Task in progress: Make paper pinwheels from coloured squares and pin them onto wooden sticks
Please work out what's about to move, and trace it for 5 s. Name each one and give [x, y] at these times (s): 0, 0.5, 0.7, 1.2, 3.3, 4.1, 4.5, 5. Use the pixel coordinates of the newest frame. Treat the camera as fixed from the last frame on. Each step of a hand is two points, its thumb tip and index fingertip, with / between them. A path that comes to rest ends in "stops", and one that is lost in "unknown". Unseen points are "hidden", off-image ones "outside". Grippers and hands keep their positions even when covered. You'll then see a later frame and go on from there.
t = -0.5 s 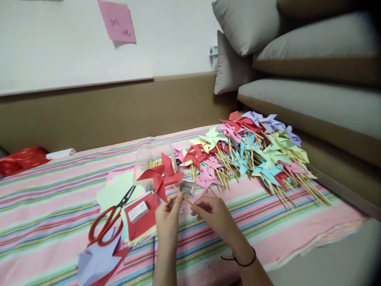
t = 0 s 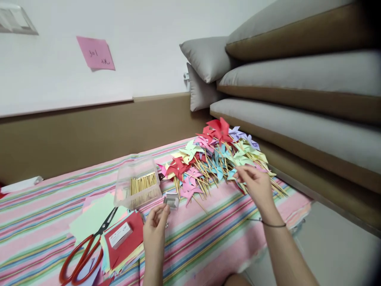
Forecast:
red paper pinwheel on a wooden stick: [221, 132] [240, 125] [233, 129] [233, 130] hidden hidden hidden hidden
red paper square: [126, 241] [126, 241] [126, 241] [126, 241] [121, 253] [156, 214] [160, 213] [165, 210]
small white labelled box: [120, 234] [120, 234] [120, 234] [120, 234] [109, 254] [124, 243] stops
left hand: [169, 206]/[166, 205] [166, 205]/[164, 205] [166, 206]/[164, 206] [141, 213]/[141, 214] [115, 250]/[111, 252] [130, 241]/[124, 242] [130, 256]/[122, 243] [129, 257]/[123, 242]
right hand: [237, 168]/[234, 170] [257, 143]/[257, 148] [250, 143]/[251, 148] [261, 147]/[259, 153] [143, 237]/[144, 244] [171, 209]/[171, 209] [175, 207]/[175, 207] [180, 205]/[181, 204]

